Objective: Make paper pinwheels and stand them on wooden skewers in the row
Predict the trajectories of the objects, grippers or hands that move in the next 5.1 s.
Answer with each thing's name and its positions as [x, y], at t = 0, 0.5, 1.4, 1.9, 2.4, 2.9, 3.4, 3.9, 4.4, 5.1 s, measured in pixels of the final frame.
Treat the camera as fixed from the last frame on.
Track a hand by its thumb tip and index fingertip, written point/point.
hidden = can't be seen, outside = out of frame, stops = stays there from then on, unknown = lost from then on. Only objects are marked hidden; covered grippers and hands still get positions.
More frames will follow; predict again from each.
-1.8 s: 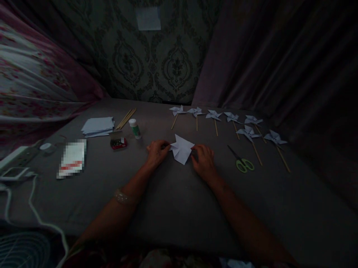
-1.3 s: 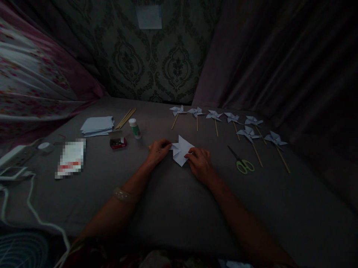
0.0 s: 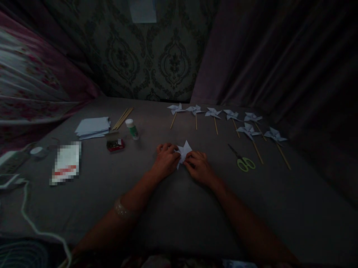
right hand: [184, 163]/[183, 166] [185, 160]/[185, 163] [185, 156]/[187, 161] [185, 157]/[187, 160] [186, 157]/[187, 160] [185, 157]/[187, 160] [186, 156]/[187, 160] [187, 155]/[187, 159] [189, 159]/[184, 155] [186, 160]/[181, 158]

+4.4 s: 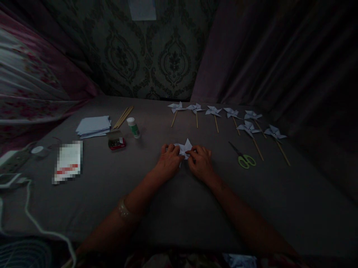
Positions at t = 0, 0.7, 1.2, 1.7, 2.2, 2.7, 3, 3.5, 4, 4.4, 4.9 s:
white paper pinwheel: [185, 150] [184, 149] [182, 152] [182, 152] [183, 153] [184, 153] [178, 150] stops
left hand: [179, 160]/[184, 159] [180, 160]/[184, 160] [174, 149]/[176, 147] [180, 151]/[179, 148] [179, 156]/[179, 148] [173, 150]/[175, 145] [168, 145]/[170, 142] [169, 143]/[171, 141] [169, 142]/[172, 140] [170, 141]/[172, 139] [171, 142]/[174, 141]
right hand: [190, 157]/[185, 153] [188, 158]/[183, 156] [189, 155]/[183, 157] [189, 155]/[183, 155] [188, 154]/[182, 157] [196, 149]/[188, 146] [195, 148]/[189, 146] [194, 148]/[190, 148] [190, 153]/[184, 146] [190, 154]/[185, 149] [184, 159]/[182, 157]

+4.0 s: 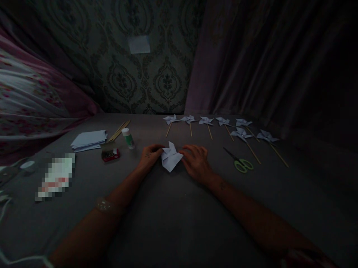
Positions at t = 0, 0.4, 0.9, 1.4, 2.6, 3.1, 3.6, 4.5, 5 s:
left hand: [164, 150]/[166, 149] [164, 149]/[166, 147] [166, 150]/[169, 149] [168, 154]/[170, 150] [170, 167]/[172, 168] stops
right hand: [184, 159]/[178, 153] [184, 161]/[179, 156] [178, 166]/[176, 165] [177, 171]/[177, 172] [177, 167]/[178, 168] [177, 164]/[178, 167] [176, 163]/[178, 166] stops

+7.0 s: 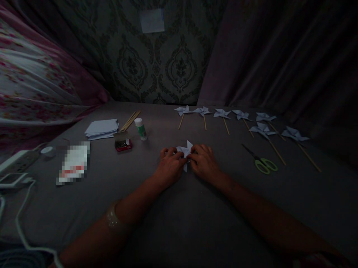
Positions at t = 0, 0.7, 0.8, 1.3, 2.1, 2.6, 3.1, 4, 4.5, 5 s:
white paper pinwheel: [187, 153] [185, 154] [186, 154] [185, 153] [183, 156] [183, 157] [191, 156] [196, 164] stops
left hand: [183, 163]/[189, 162] [183, 164]/[188, 164] [183, 164]/[188, 164] [183, 164]/[188, 164] [165, 147]/[169, 146] [175, 150]/[176, 148] [177, 154]/[178, 152] [154, 154]/[153, 161] [106, 140]/[107, 140] [117, 142]/[118, 145]
right hand: [192, 159]/[187, 161] [192, 159]/[186, 161] [193, 158]/[187, 159] [190, 160]/[184, 157] [191, 156]/[185, 159] [192, 153]/[185, 158] [213, 158]/[203, 152] [211, 156]/[210, 154] [210, 157]/[209, 158] [209, 157]/[209, 159]

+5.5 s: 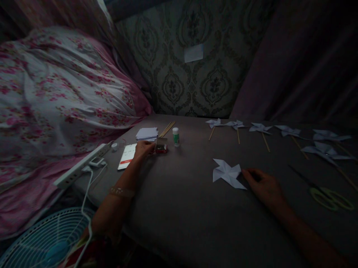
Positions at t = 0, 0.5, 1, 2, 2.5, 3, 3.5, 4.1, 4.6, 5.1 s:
right hand: [243, 170]/[241, 173] [242, 171]/[241, 174] [242, 171]/[241, 174] [241, 171]/[242, 175] [242, 171]/[245, 175] [229, 181]/[228, 174] [239, 180]/[234, 176] [250, 167]/[246, 168] [253, 163]/[250, 162] [247, 166]/[245, 166]

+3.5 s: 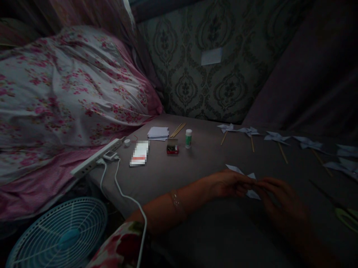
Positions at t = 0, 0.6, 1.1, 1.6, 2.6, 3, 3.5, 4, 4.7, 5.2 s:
white paper pinwheel: [245, 182] [245, 182] [246, 178] [249, 179] [264, 177] [265, 175] stops
small metal pin: hidden hidden [271, 172] [264, 174] [259, 181] [260, 181] [260, 181] [262, 180] [261, 181] hidden
left hand: [258, 184]/[251, 185] [237, 162]/[236, 165] [235, 170]/[231, 171] [242, 173]/[237, 173] [257, 175]/[247, 169] [261, 176]/[251, 169] [263, 181]/[255, 171] [265, 181]/[260, 175] [263, 182]/[262, 178] [262, 183]/[262, 179]
right hand: [258, 190]/[253, 185] [271, 178]/[265, 178] [272, 174]/[268, 172] [266, 176]/[263, 175] [264, 184]/[261, 183] stops

